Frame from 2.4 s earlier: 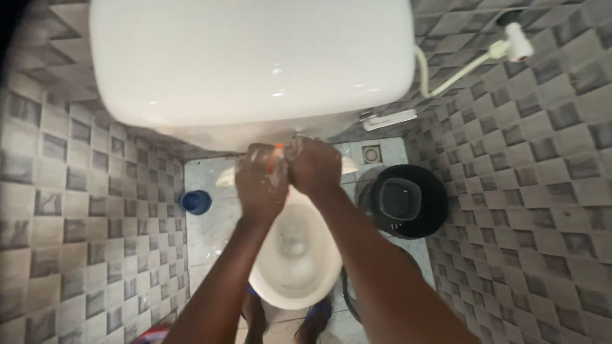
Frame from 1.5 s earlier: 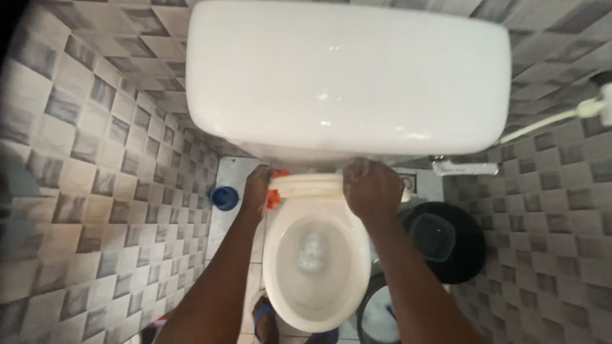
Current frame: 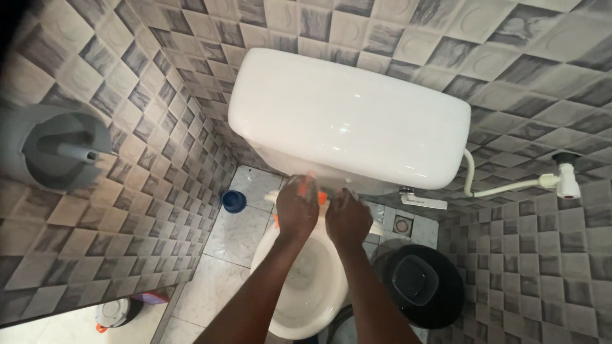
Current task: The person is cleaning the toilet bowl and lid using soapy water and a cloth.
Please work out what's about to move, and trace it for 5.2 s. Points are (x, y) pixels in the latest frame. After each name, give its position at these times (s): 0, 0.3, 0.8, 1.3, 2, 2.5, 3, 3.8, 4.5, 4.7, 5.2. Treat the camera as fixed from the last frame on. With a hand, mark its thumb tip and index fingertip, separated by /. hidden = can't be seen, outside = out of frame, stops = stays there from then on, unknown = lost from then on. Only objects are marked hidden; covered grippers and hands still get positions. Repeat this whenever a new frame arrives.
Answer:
orange cloth: (312, 194) (330, 232) (327, 211) (297, 233) (347, 277) (335, 287) (331, 240) (324, 231) (339, 240) (339, 227) (334, 238)
cream toilet seat ring: (323, 210) (320, 203) (334, 200) (334, 200) (334, 200) (339, 233) (358, 169) (371, 164) (370, 162) (370, 160) (369, 166)
cream toilet lid: (325, 201) (323, 190) (320, 214) stops
left hand: (314, 181)/(313, 184) (317, 208)/(317, 212) (327, 187)/(328, 192) (293, 218)/(295, 220) (265, 217)/(278, 222) (264, 225)/(272, 223) (275, 202)/(275, 196) (274, 196)/(276, 189) (277, 198)/(278, 190) stops
right hand: (338, 193)/(344, 190) (373, 196)/(372, 191) (342, 223)/(343, 218) (321, 230)/(301, 217) (357, 273)/(352, 264) (363, 290)/(362, 270) (341, 234)/(345, 228) (316, 233)/(329, 230) (342, 237)/(350, 237) (324, 231)/(342, 233) (314, 237)/(325, 228)

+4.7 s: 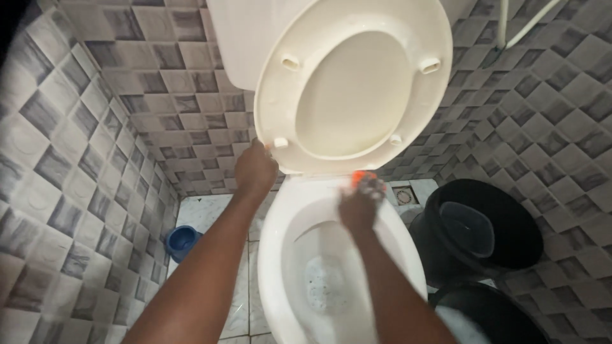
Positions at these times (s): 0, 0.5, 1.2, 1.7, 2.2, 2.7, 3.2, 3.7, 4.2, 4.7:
orange cloth: (360, 179) (362, 190) (338, 194) (330, 219) (303, 214) (270, 205) (288, 216) (295, 231) (260, 241) (372, 254)
cream toilet seat ring: (354, 84) (357, 90) (346, 103) (352, 101) (355, 99) (359, 94) (361, 93) (369, 94) (367, 95) (360, 91)
right hand: (344, 194)/(366, 184) (336, 204)/(344, 184) (323, 218)/(323, 187) (347, 184)/(347, 173) (304, 197)/(304, 188) (262, 236)/(259, 222) (275, 229)/(290, 216) (258, 248)/(303, 234) (268, 274)/(251, 260) (375, 237)/(396, 208)

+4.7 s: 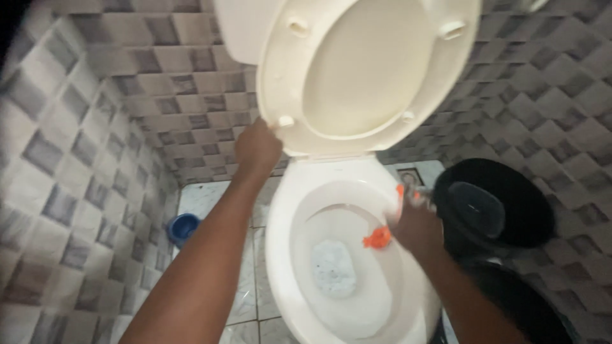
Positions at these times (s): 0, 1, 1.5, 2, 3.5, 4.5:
orange cloth: (384, 227) (394, 227) (372, 171) (380, 213) (324, 160) (322, 189)
cream toilet seat ring: (368, 59) (368, 59) (368, 59) (360, 59) (374, 41) (365, 44)
left hand: (271, 137)/(267, 129) (277, 136)/(270, 129) (275, 136)/(268, 128) (273, 138)/(268, 131) (286, 149)/(282, 145) (306, 193)/(313, 180)
right hand: (387, 210)/(409, 180) (378, 193)/(397, 171) (349, 181)/(369, 161) (396, 198)/(398, 187) (328, 155)/(332, 135) (340, 161)/(337, 145)

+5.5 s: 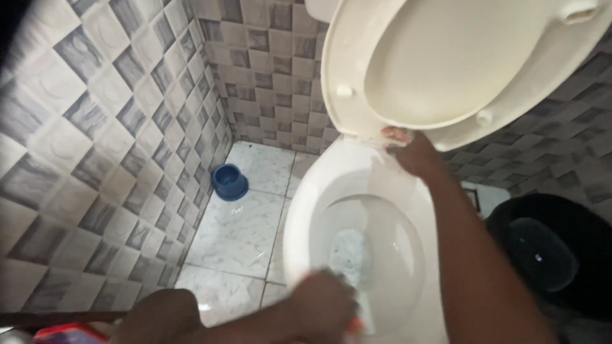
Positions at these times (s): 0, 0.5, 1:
orange cloth: (353, 325) (343, 183) (397, 113)
cream toilet seat ring: (449, 43) (453, 72) (463, 25)
left hand: (339, 320)/(332, 310) (352, 186)/(339, 180) (387, 104)/(393, 105)
right hand: (386, 149)/(386, 135) (389, 152)/(391, 140) (396, 120)/(389, 114)

